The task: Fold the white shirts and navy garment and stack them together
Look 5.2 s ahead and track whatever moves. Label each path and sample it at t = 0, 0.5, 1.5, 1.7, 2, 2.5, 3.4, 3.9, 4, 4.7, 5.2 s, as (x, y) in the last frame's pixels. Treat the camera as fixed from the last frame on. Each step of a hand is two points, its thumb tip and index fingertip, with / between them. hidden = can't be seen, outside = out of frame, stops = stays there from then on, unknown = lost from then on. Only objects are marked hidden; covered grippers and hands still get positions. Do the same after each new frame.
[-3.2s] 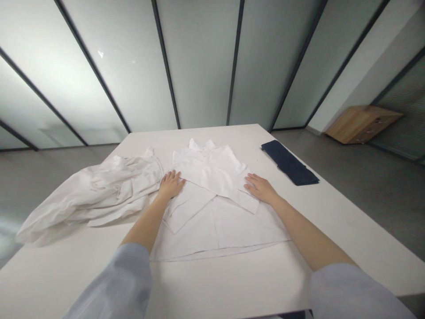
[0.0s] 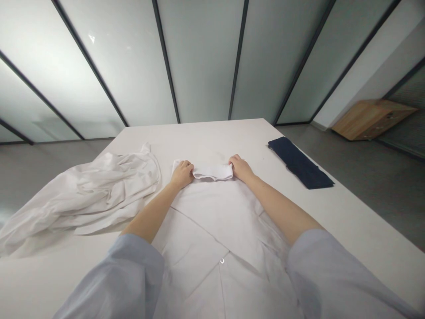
white shirt: (219, 244) (219, 242) (219, 237) (220, 223) (217, 205) (214, 183) (213, 179) (212, 179) (212, 179) (212, 173) (214, 173)
left hand: (192, 174)/(194, 173) (205, 173)/(197, 164) (213, 191)/(201, 178) (212, 180)/(202, 168) (209, 170)/(201, 161) (203, 182)/(195, 172) (192, 184)/(188, 174) (198, 187)/(194, 188) (197, 186)/(194, 187) (211, 206)/(210, 188) (212, 207)/(212, 200)
right hand: (231, 165)/(228, 165) (217, 172)/(221, 163) (219, 167)/(222, 159) (221, 172)/(224, 162) (219, 187)/(223, 175) (219, 170)/(221, 162) (230, 187)/(230, 178) (227, 192)/(228, 188) (224, 192)/(228, 187) (226, 192)/(223, 191) (220, 211)/(218, 199)

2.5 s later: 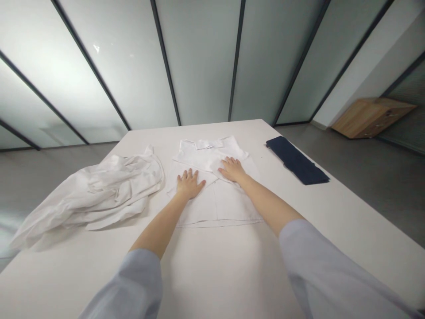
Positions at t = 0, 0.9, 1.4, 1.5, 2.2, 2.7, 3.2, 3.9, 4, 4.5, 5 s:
white shirt: (214, 182) (213, 178) (212, 178) (212, 178) (212, 172) (214, 172) (213, 168) (212, 161) (211, 161) (218, 180) (214, 151)
left hand: (204, 181)/(196, 171) (193, 183)/(189, 174) (198, 185)/(195, 186) (198, 185)/(195, 186) (212, 203)/(210, 186) (212, 204)/(213, 197) (203, 196)/(211, 194) (167, 182)/(172, 173) (171, 179)/(176, 170) (168, 201)/(175, 203) (170, 132)/(165, 125)
right hand: (218, 169)/(221, 161) (230, 184)/(230, 176) (226, 189)/(228, 186) (224, 190)/(228, 185) (225, 189)/(223, 189) (220, 207)/(218, 196) (229, 194)/(220, 191) (258, 172)/(249, 169) (254, 169)/(244, 165) (274, 196)/(268, 200) (248, 122)/(253, 117)

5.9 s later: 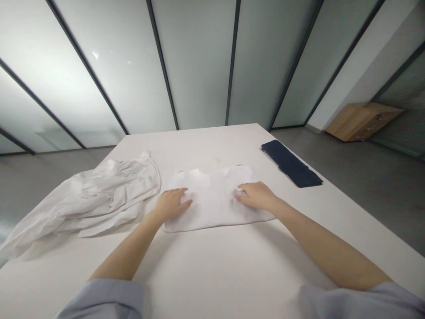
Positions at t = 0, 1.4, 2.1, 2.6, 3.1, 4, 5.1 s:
white shirt: (214, 198) (214, 190) (214, 190) (217, 193) (214, 186) (210, 173) (208, 173)
left hand: (189, 201)/(186, 190) (170, 172)/(172, 169) (201, 174)/(198, 165) (206, 181)/(196, 172) (210, 188)/(204, 183) (206, 180)/(203, 176) (186, 187)/(176, 178)
right hand: (236, 194)/(239, 190) (252, 164)/(247, 158) (221, 169)/(220, 162) (210, 179)/(215, 171) (209, 173)/(213, 166) (209, 178)/(209, 172) (236, 178)/(238, 171)

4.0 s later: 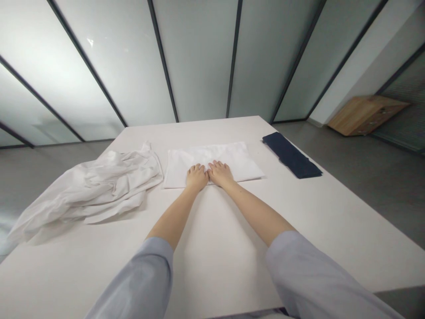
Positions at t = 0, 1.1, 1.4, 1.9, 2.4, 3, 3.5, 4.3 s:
white shirt: (211, 165) (208, 165) (210, 165) (211, 172) stops
left hand: (207, 172)/(204, 167) (187, 178)/(177, 169) (188, 179)/(186, 171) (188, 178)/(185, 172) (192, 181)/(191, 174) (207, 165)/(202, 159) (185, 168)/(177, 160) (206, 177)/(194, 175)
right hand: (210, 170)/(209, 164) (237, 170)/(238, 163) (237, 170)/(239, 166) (235, 172)/(237, 168) (215, 188)/(212, 182) (210, 163)/(210, 156) (237, 157)/(241, 152) (230, 166)/(231, 162)

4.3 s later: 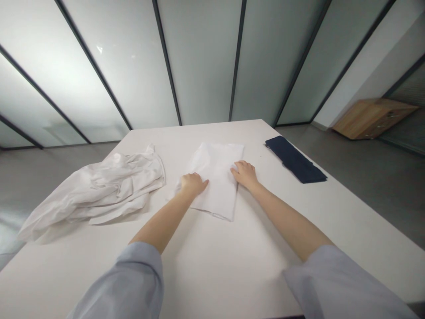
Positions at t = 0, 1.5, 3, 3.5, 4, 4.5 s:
white shirt: (214, 178) (218, 190) (211, 155) (212, 166) (212, 167) (213, 170)
left hand: (209, 180)/(197, 178) (199, 174)/(201, 163) (190, 172)/(195, 166) (190, 183)/(196, 174) (191, 176)/(192, 175) (189, 182)/(194, 177)
right hand: (232, 170)/(233, 166) (243, 174)/(237, 166) (239, 169)/(233, 163) (236, 181)/(231, 176) stops

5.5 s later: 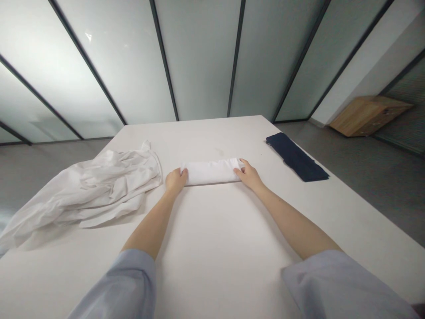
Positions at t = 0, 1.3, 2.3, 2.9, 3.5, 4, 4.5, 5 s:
white shirt: (211, 172) (211, 174) (214, 175) (273, 163) (299, 152) (297, 153) (300, 153) (303, 154)
left hand: (185, 170)/(184, 176) (186, 170)/(180, 160) (181, 168)/(175, 160) (180, 168)/(175, 161) (180, 169)/(173, 161) (181, 170)/(175, 162) (182, 170)/(177, 162) (188, 175)/(188, 171)
right hand: (235, 169)/(238, 160) (226, 179)/(228, 167) (221, 176)/(223, 174) (275, 160)/(280, 161) (299, 146)/(308, 149) (302, 147)/(308, 152) unknown

